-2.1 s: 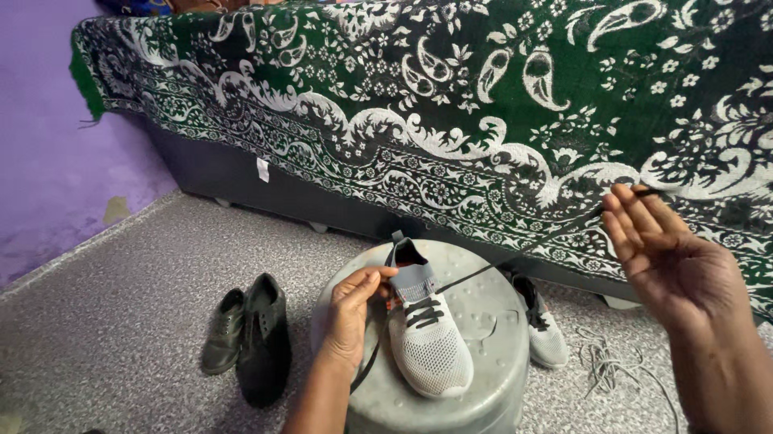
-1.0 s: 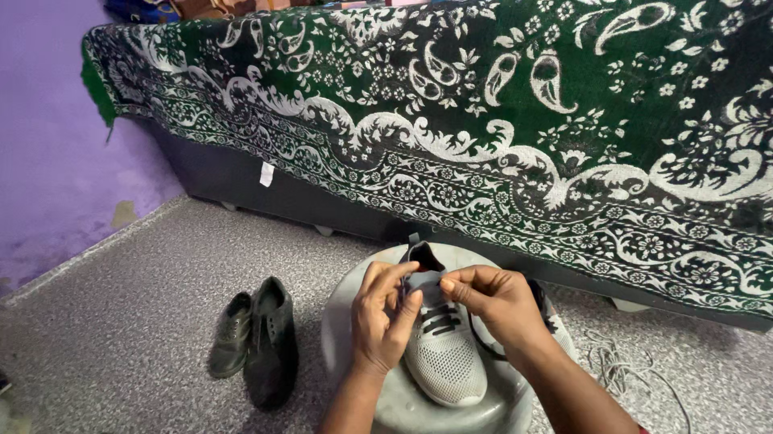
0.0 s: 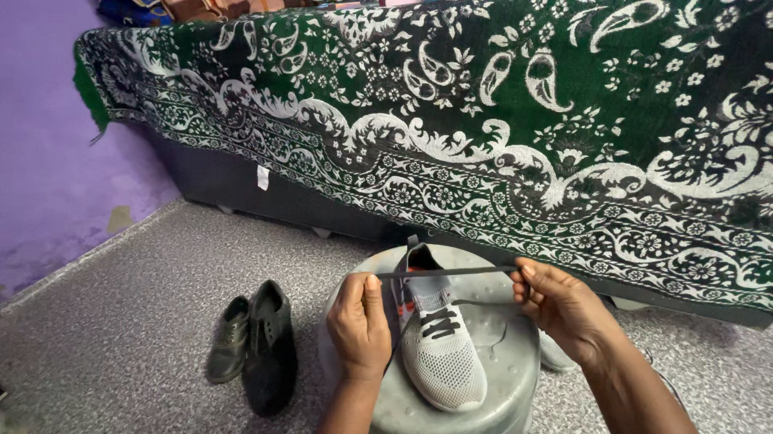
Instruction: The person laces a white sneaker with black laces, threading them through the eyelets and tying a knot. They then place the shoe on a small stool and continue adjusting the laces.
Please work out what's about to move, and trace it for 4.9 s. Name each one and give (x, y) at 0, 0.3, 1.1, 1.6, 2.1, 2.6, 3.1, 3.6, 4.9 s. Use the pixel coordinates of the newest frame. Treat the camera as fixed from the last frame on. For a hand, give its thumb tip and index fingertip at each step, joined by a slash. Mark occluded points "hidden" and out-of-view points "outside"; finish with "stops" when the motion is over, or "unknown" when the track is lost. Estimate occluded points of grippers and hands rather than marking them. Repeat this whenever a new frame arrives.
black shoelace: (444, 274) (448, 276) (436, 314) (442, 318) (439, 326) (433, 324) (431, 325) (430, 325) (429, 318)
left hand: (371, 278)/(375, 282) (372, 279)/(375, 280) (418, 299)/(417, 296) (406, 294)/(408, 288) (408, 288)/(402, 274) (412, 290)/(402, 287) (415, 298)/(407, 288) (415, 308)/(415, 292) (393, 293)/(397, 299)
right hand: (530, 269)/(517, 265) (536, 269)/(523, 268) (436, 306)/(431, 286) (458, 288)/(458, 290) (445, 315)/(445, 316) (444, 317)/(441, 313) (436, 314)/(434, 318) (429, 315)/(426, 317) (410, 341)/(474, 274)

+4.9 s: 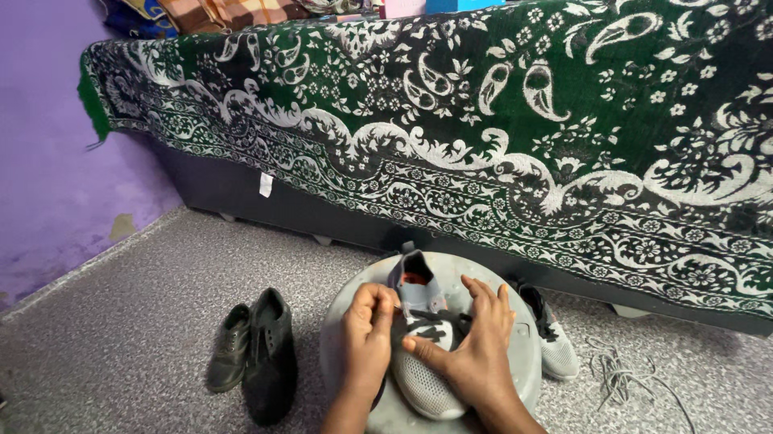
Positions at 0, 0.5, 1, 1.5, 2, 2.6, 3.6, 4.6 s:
white and grey knit sneaker: (425, 335) (414, 329) (401, 322) (404, 318) (401, 318) (401, 318) (401, 317) (408, 313)
black shoelace: (423, 322) (412, 317) (393, 311) (399, 309) (392, 307) (395, 308) (373, 306) (404, 309)
left hand: (388, 297)/(391, 303) (368, 295)/(363, 298) (345, 279)/(347, 283) (386, 304)/(377, 309) (289, 254)/(297, 262) (371, 296)/(363, 298) (313, 268)/(309, 255) (416, 265)/(411, 267)
right hand: (405, 345)/(467, 277) (396, 364)/(459, 277) (394, 359)/(452, 283) (391, 358)/(452, 282) (391, 357)/(455, 285) (392, 357)/(455, 286) (393, 356)/(454, 289) (396, 351)/(456, 288)

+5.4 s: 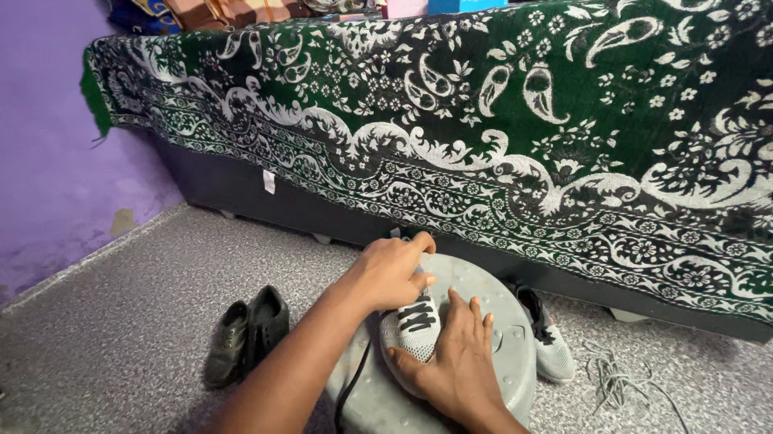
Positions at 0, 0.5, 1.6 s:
left hand: (427, 275)/(425, 252) (429, 273)/(425, 245) (423, 230)/(429, 232)

